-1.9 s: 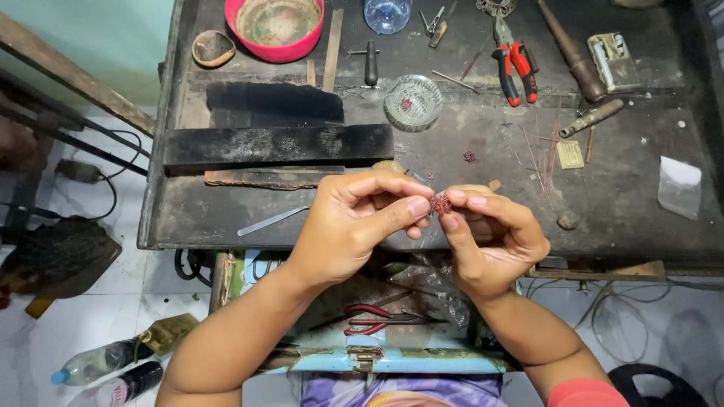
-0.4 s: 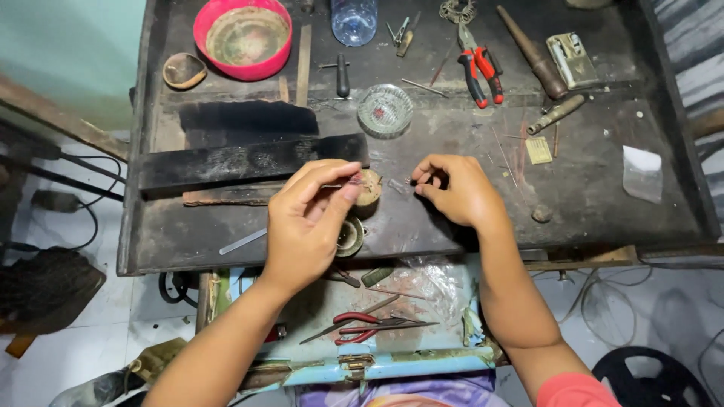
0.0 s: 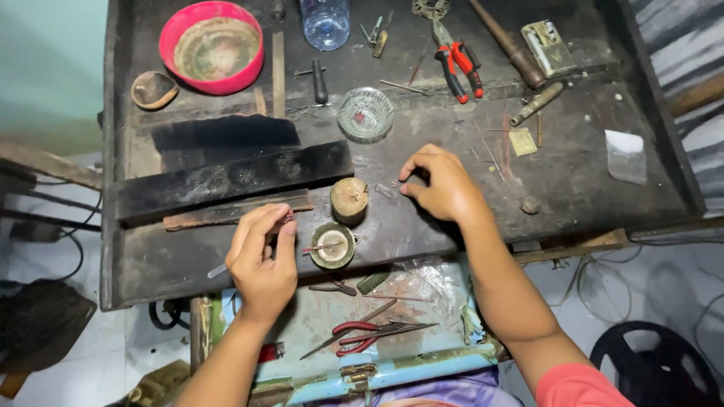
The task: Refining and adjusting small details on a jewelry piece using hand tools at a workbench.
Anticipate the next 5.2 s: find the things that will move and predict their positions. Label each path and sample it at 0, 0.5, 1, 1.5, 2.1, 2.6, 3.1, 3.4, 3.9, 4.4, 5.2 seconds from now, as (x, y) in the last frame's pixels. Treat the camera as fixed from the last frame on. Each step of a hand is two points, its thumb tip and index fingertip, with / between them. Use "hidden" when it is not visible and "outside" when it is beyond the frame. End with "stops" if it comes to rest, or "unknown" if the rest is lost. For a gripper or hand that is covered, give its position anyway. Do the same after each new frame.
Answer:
small reddish beaded jewelry piece: (288, 215) (289, 215) (295, 218) (301, 223) (314, 231) stops
left hand: (289, 218)/(286, 208) (289, 216)/(287, 208) (298, 226)/(293, 214) (304, 228)/(300, 216) (313, 237)/(311, 224) stops
right hand: (406, 188)/(405, 176) (394, 179)/(388, 176) (395, 182)/(395, 178) (405, 156)/(399, 157) (411, 230)/(409, 223) (417, 246)/(421, 240) (413, 255)/(411, 242) (418, 256)/(416, 236) (419, 257)/(414, 237) (414, 265)/(417, 260) (416, 266)/(428, 247)

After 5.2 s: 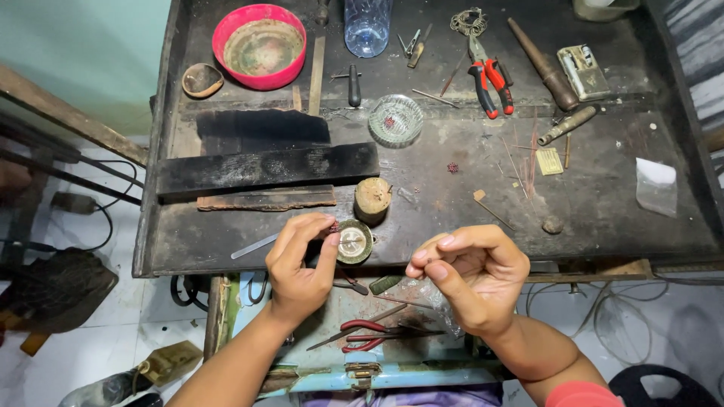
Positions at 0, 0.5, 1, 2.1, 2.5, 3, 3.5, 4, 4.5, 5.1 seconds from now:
small reddish beaded jewelry piece: (334, 227) (342, 223) (337, 227) (365, 242) (366, 241) (366, 240) (362, 242) (357, 239) (364, 234) (365, 231)
left hand: (333, 234)/(333, 223) (341, 231)/(341, 215) (337, 235)/(335, 222) (369, 252)/(360, 236) (367, 249)/(358, 237) (368, 248)/(360, 236) (366, 247)/(357, 238) (356, 244)/(349, 234) (360, 243)/(358, 230) (362, 241)/(360, 226)
right hand: (433, 266)/(446, 249) (428, 256)/(435, 254) (433, 260)/(443, 253) (386, 248)/(399, 239) (382, 247)/(394, 236) (384, 245)/(394, 231) (379, 247)/(398, 235) (373, 247)/(394, 235) (376, 241)/(400, 232) (377, 237)/(400, 227)

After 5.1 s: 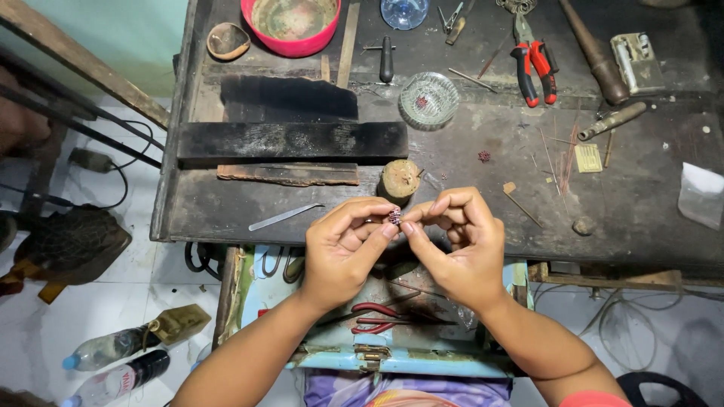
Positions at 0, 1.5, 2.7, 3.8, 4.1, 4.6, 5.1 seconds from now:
small reddish beaded jewelry piece: (395, 216) (362, 197) (364, 202) (392, 224) stops
left hand: (390, 226)/(389, 210) (361, 206)/(355, 194) (363, 201)/(357, 194) (391, 228)/(389, 215) stops
right hand: (406, 223)/(433, 215) (447, 208)/(440, 197) (453, 163)/(450, 162) (414, 226)/(416, 227) (414, 234)/(418, 235) (420, 241)/(426, 246) (416, 230)/(421, 230)

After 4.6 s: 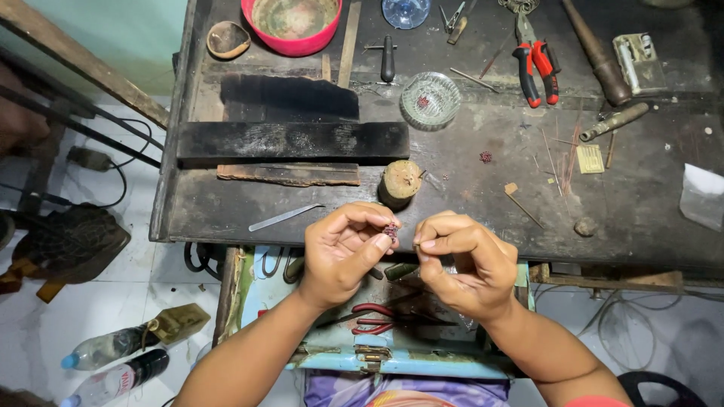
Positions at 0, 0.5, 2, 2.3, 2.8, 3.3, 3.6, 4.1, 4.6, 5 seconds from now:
right hand: (418, 245)/(425, 251) (415, 234)/(420, 235) (411, 241)/(406, 247) (411, 241)/(406, 247) (407, 242)/(405, 248) (408, 243)/(405, 251) (408, 243)/(405, 250) (404, 248)/(410, 247) stops

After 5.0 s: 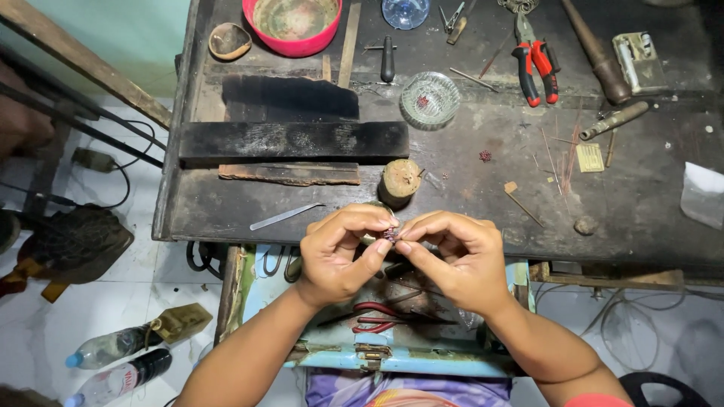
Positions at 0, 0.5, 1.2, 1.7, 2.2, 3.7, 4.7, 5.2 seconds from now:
small reddish beaded jewelry piece: (390, 234) (389, 232) (390, 240) (390, 240) (390, 239) (396, 230) (407, 238) (406, 235)
left hand: (390, 240)/(386, 227) (389, 237)/(385, 227) (392, 245)/(389, 236) (391, 246)/(389, 237) (389, 245)/(387, 234) (389, 230)/(390, 221) (401, 240)/(402, 229) (401, 239)/(401, 230)
right hand: (400, 245)/(409, 242) (397, 244)/(405, 245) (407, 244)/(421, 236) (405, 245)/(420, 239) (405, 243)/(420, 237) (419, 235)/(418, 232) (419, 241)/(425, 241) (415, 242)/(428, 240)

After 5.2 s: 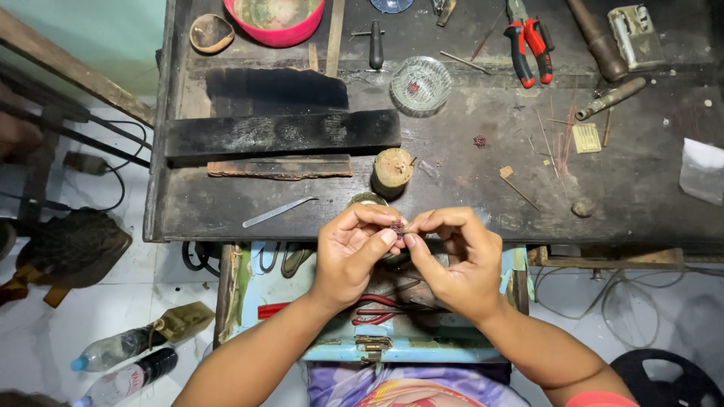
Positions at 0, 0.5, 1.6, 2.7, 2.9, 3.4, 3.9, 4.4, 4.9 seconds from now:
left hand: (392, 232)/(393, 222) (395, 231)/(394, 222) (380, 231)/(381, 223) (377, 227)/(377, 219) (378, 226)/(378, 217) (385, 229)/(385, 220) stops
right hand: (406, 234)/(419, 231) (406, 233)/(432, 231) (410, 233)/(416, 229) (414, 233)/(420, 229) (415, 232)/(420, 231) (406, 234)/(407, 230) stops

